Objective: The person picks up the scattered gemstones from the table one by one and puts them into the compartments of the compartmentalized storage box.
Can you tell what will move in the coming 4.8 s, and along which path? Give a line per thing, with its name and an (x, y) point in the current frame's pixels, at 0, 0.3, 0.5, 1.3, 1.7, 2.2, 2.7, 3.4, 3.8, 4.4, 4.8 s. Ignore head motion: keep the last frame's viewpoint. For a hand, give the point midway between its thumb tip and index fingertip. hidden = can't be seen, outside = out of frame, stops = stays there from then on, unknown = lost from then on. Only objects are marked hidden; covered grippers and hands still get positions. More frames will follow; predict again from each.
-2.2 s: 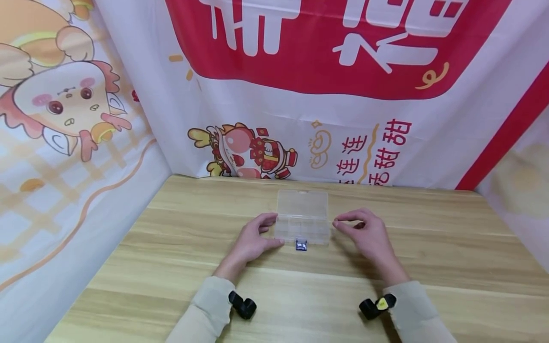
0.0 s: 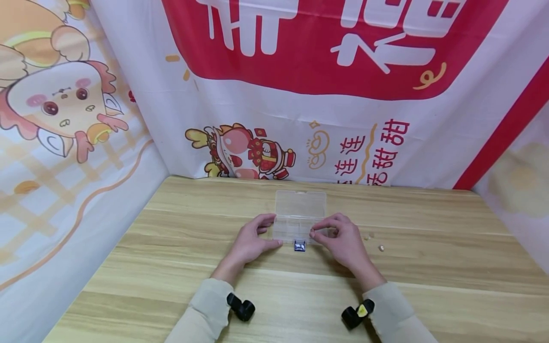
right hand: (308, 231) (307, 232) (307, 232) (308, 232) (310, 231) (324, 228) (345, 226) (370, 230) (380, 234) (379, 240) (377, 244)

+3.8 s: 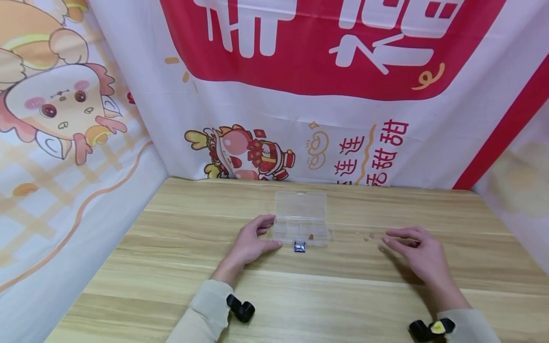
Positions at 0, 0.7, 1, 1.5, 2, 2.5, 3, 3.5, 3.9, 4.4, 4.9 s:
pale whitish gemstone: (381, 248) (381, 248) (381, 248) (381, 246) (381, 246) (381, 245) (383, 240) (379, 236) (371, 235) (358, 230) (343, 225)
right hand: (380, 234) (379, 241) (377, 245) (376, 246) (376, 246) (377, 243) (378, 240) (374, 236) (367, 234) (355, 229) (340, 224)

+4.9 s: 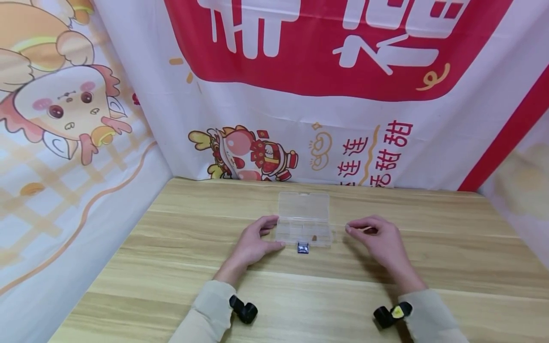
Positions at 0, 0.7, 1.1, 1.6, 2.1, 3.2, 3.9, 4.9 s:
pale whitish gemstone: (347, 227) (329, 224) (322, 223) (315, 223) (313, 224) (311, 226) (311, 228) hidden
right hand: (343, 225) (326, 223) (320, 222) (313, 223) (310, 223) (308, 225) (309, 226) (314, 223)

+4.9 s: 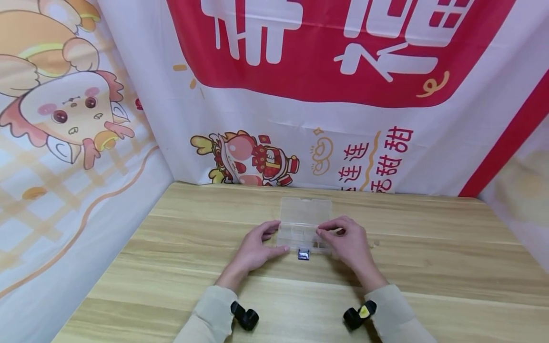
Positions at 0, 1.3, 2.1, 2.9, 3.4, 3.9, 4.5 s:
right hand: (315, 228) (376, 234) (375, 240) (369, 243) stops

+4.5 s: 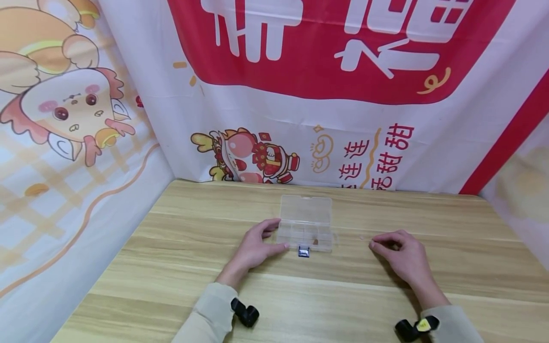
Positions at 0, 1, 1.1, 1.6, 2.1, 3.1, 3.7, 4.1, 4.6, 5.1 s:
pale yellow gemstone: (371, 242) (372, 234) (370, 233) (361, 230) (345, 226) (315, 228) (303, 234) (301, 237) stops
right hand: (368, 241) (368, 232) (366, 232) (357, 228) (343, 224) (313, 227) (300, 232) (297, 235) stops

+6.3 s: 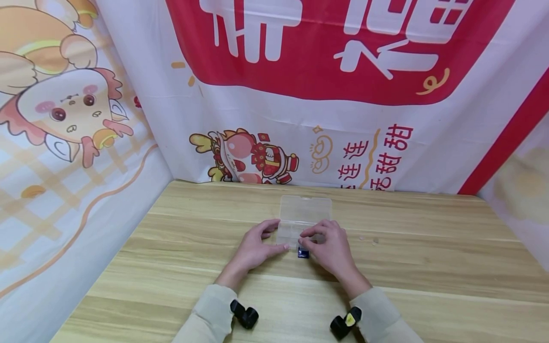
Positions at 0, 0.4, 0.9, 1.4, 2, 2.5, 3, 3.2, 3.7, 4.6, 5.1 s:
right hand: (296, 237) (299, 234) (309, 229) (332, 226) (355, 225) (374, 227) (382, 231) (382, 235) (375, 236) stops

